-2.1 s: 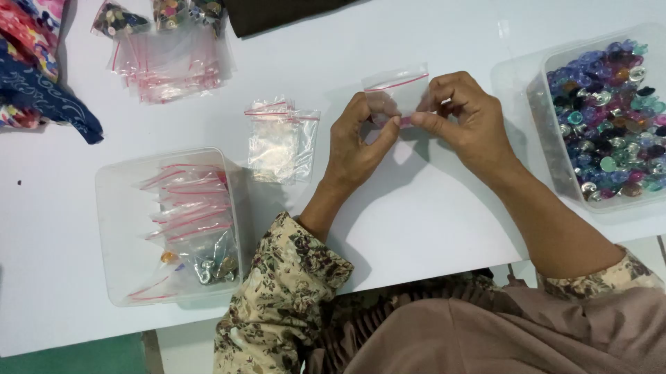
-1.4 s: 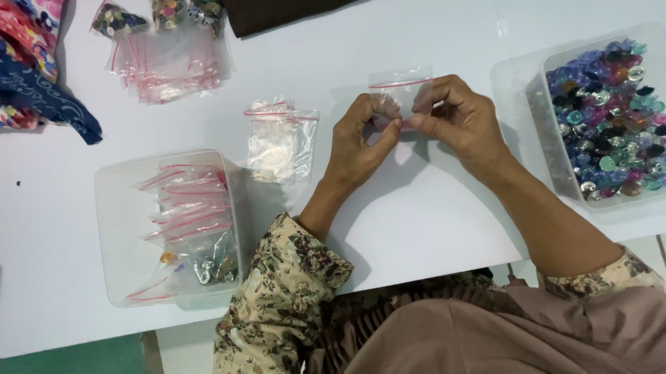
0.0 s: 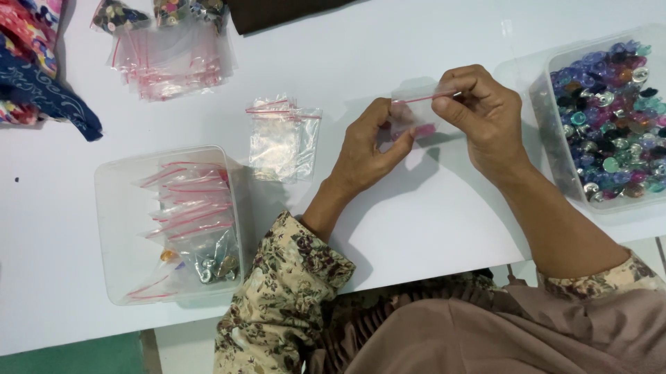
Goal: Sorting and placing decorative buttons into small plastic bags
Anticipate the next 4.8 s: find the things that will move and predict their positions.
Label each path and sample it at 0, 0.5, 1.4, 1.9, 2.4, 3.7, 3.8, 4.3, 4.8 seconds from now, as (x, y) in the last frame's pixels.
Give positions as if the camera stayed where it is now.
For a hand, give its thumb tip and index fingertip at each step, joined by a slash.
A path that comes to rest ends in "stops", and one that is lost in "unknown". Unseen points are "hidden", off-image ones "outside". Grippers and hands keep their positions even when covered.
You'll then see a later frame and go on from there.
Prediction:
small zip bag of pink buttons: (421, 112) (413, 120) (412, 120) (400, 129) (399, 133) (416, 129) (424, 130) (407, 126) (403, 136)
left hand: (412, 132)/(406, 119) (406, 118)/(403, 112) (407, 120)/(405, 113) (412, 128)/(412, 122) (406, 127)/(407, 123) (401, 122)/(402, 120) (409, 125)/(409, 123) (382, 111)/(384, 109) (385, 120)/(383, 112)
right hand: (436, 103)/(442, 95) (412, 127)/(415, 110) (405, 136)/(406, 120) (420, 121)/(422, 107) (414, 131)/(417, 122) (408, 136)/(413, 119) (403, 139)/(410, 127) (383, 158)/(387, 147) (403, 137)/(395, 123)

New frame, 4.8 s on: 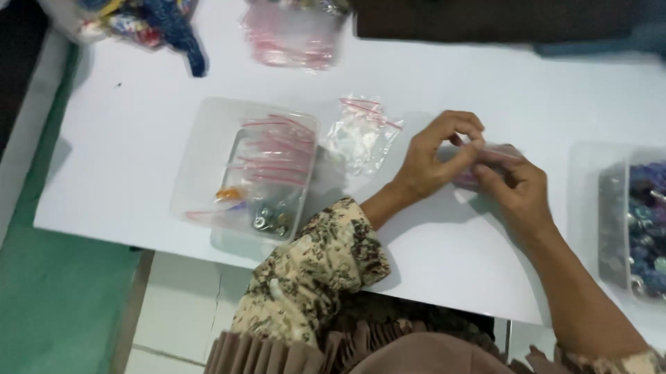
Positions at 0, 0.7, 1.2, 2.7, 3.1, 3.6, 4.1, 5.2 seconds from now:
small zip bag of pink buttons: (484, 166) (467, 174) (401, 211) (314, 232) (318, 220) (290, 209) (298, 214) (291, 231)
clear plastic tub of filled zip bags: (250, 171) (250, 171) (288, 192) (323, 187) (321, 179) (300, 169) (313, 175) (304, 191)
left hand: (478, 145)/(478, 138) (249, 248)/(247, 251) (208, 247)/(205, 211) (315, 260)/(300, 244) (302, 247)/(302, 239) (272, 227)/(271, 227) (259, 210)/(259, 204) (290, 260)/(293, 236)
right hand: (479, 168)/(475, 154) (482, 171)/(476, 165) (415, 212)/(402, 206) (344, 235)/(328, 229) (358, 209)/(338, 195) (339, 215)/(336, 195) (322, 262)/(299, 240) (332, 261)/(332, 239)

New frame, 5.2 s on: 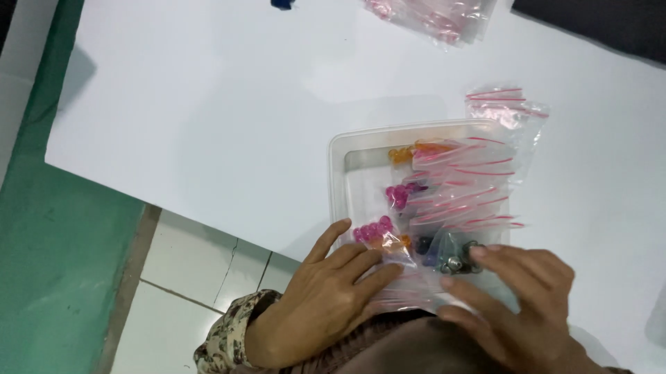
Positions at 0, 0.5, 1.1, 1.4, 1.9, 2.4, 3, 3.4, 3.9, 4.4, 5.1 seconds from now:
small zip bag of pink buttons: (383, 247) (341, 236) (346, 239) (346, 239) (346, 239) hidden hidden hidden hidden hidden hidden
clear plastic tub of filled zip bags: (421, 213) (374, 209) (548, 210) stops
left hand: (392, 296)/(399, 267) (323, 281)/(357, 261) outside outside outside outside outside outside outside outside outside
right hand: (439, 304)/(447, 282) (400, 300)/(434, 235) (560, 357)/(562, 327) outside outside outside outside outside outside outside outside

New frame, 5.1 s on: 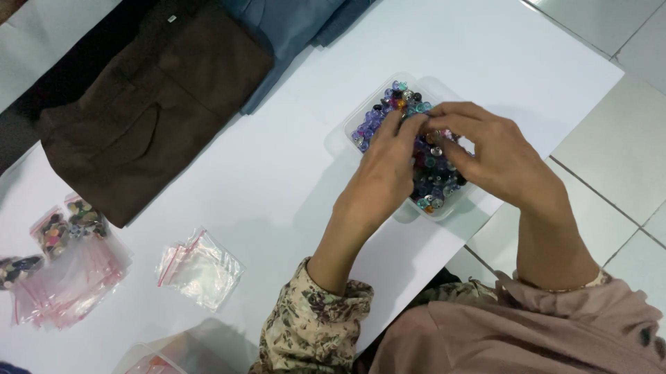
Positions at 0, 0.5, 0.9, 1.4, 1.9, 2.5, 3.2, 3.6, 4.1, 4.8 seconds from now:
handful of colorful buttons: hidden hidden hidden (404, 119) (410, 124) (417, 130) (418, 128) (419, 127) (420, 128) (425, 134)
left hand: (396, 164)/(425, 118) (381, 140)/(376, 107) (404, 151)/(390, 126) (398, 107)/(398, 103) (388, 94)/(405, 90) (396, 104)/(411, 99) (406, 129)/(411, 102) (411, 118)/(414, 103) (412, 135)/(419, 107) (419, 122)/(433, 110)
right hand: (442, 144)/(426, 121) (399, 153)/(402, 132) (422, 142)/(411, 117) (414, 116)/(401, 105) (424, 102)/(407, 101) (436, 102)/(417, 112) (427, 126)/(423, 115) (422, 129)/(421, 120) (426, 132)/(420, 121) (445, 139)/(434, 126)

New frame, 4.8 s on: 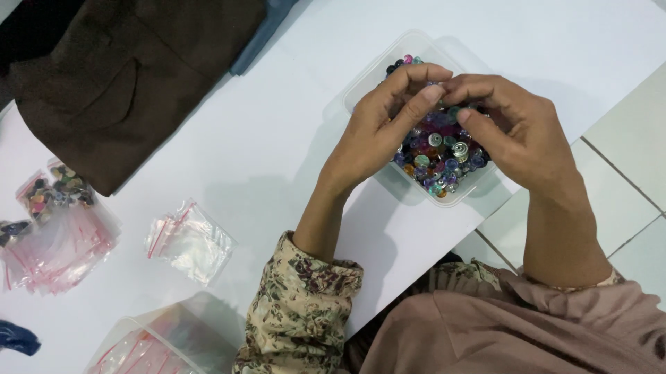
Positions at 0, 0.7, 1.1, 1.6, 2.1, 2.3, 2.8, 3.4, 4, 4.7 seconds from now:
silver metallic button: hidden hidden hidden (410, 115) (415, 116) (416, 118) (412, 120) (335, 159) (301, 187) (300, 187)
silver metallic button: hidden hidden hidden hidden hidden hidden hidden (362, 173) (314, 180) (312, 179)
left hand: (431, 92)/(450, 76) (403, 118)/(416, 104) (384, 148)/(401, 144) (407, 112)/(410, 123) (412, 115)/(418, 120) (411, 118)/(419, 121) (406, 115)/(411, 127) (332, 152)/(343, 148) (301, 182)/(305, 174) (411, 164)/(425, 163)
right hand: (461, 113)/(449, 96) (455, 125)/(437, 121) (442, 144)/(423, 126) (439, 118)/(431, 110) (451, 114)/(440, 101) (451, 122)/(441, 107) (419, 168)/(417, 150) (369, 172)/(365, 164) (326, 179)/(314, 175) (443, 184)/(439, 164)

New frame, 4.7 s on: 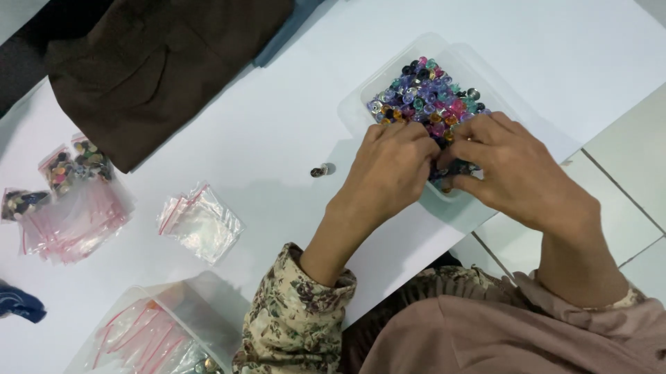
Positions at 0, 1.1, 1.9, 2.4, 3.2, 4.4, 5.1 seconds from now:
left hand: (422, 159)/(435, 159) (403, 139)/(414, 135) (394, 139)/(411, 129) (395, 138)/(410, 125) (395, 140)/(410, 128) (450, 162)/(445, 159) (434, 155)/(433, 151)
right hand: (451, 180)/(448, 161) (462, 124)/(444, 114) (439, 183)/(436, 167) (429, 148)/(425, 142) (463, 147)/(452, 136) (473, 159)/(456, 145) (467, 157)/(461, 150)

